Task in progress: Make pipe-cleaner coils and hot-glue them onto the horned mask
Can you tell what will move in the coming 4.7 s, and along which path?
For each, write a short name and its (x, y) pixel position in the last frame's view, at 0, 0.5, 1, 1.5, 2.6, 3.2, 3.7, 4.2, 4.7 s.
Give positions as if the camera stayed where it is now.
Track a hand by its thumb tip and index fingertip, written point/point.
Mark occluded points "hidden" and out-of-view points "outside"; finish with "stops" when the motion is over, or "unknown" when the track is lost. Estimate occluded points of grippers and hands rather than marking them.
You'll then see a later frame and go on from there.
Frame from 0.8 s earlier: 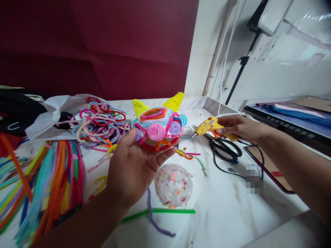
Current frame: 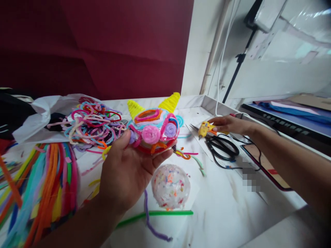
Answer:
horned pipe-cleaner mask: (153, 127) (154, 126) (156, 126) (156, 126) (161, 133) (162, 136) (162, 135) (163, 137) (168, 140)
yellow hot glue gun: (208, 129) (207, 135) stops
left hand: (134, 130)/(152, 119) (133, 127)/(155, 118) (133, 128)/(155, 118) (134, 128)/(155, 118) (141, 132)/(161, 126) (145, 136)/(164, 131) (145, 138)/(164, 135) (147, 138)/(165, 133) (148, 141)/(166, 136)
right hand: (211, 131)/(206, 125) (210, 136)/(208, 130) (203, 170)/(198, 169) (192, 177)/(196, 182) (214, 165)/(210, 166) (219, 166)/(219, 166) (218, 166)/(216, 161) (215, 165)/(216, 160) (213, 163)/(215, 153)

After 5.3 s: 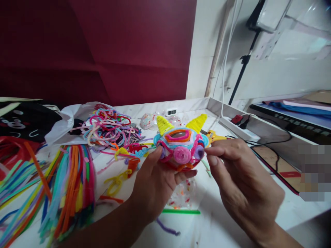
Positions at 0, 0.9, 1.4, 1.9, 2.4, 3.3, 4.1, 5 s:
horned pipe-cleaner mask: (180, 145) (182, 147) (183, 148) (182, 146) (171, 139) (167, 135) (153, 134) (148, 139)
tiny dark eye bead: (206, 152) (201, 152) (202, 151) (201, 152) (187, 141) hidden hidden hidden
left hand: (165, 145)/(179, 143) (166, 146)/(180, 142) (166, 146)/(180, 144) (164, 145)/(181, 143) (154, 141)/(173, 135) (151, 138)/(168, 128) (138, 139)/(155, 131) (141, 144)/(153, 140)
right hand: (212, 160)/(207, 153) (204, 158)/(203, 154) (203, 161)/(206, 151) (204, 162)/(207, 149) (218, 161)/(212, 150) (198, 156)/(190, 135) (200, 170)/(194, 156) (199, 197)/(192, 193)

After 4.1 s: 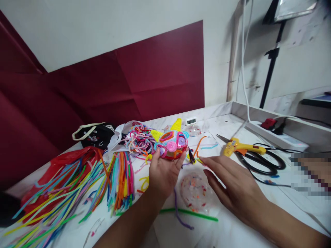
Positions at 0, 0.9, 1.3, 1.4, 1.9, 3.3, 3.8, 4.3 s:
horned pipe-cleaner mask: (171, 143) (169, 147) (170, 148) (170, 149) (171, 148) (173, 150) (162, 144) (173, 152)
tiny dark eye bead: hidden hidden hidden hidden hidden hidden (157, 150) (169, 158)
left hand: (160, 147)/(173, 140) (163, 151)/(173, 147) (162, 151)/(174, 148) (163, 151)/(175, 149) (167, 152)/(172, 151) (161, 151)/(175, 147) (151, 147)/(163, 141) (162, 153)/(175, 149)
right hand: (208, 174)/(201, 161) (210, 198)/(202, 193) (212, 197)/(206, 197) (212, 197)/(206, 197) (209, 195)/(206, 198) (245, 147)/(244, 147) (245, 145)/(243, 147) unknown

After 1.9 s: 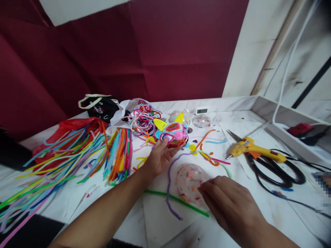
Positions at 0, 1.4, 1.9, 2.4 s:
horned pipe-cleaner mask: (173, 134) (175, 136) (165, 128) (175, 139)
tiny dark eye bead: hidden hidden (158, 134) (169, 144)
left hand: (168, 137)/(174, 137) (162, 135)/(178, 134) (152, 129)/(166, 125) (163, 137)/(178, 137)
right hand: (206, 192)/(202, 194) (257, 149)/(256, 149) (257, 148)/(255, 149) unknown

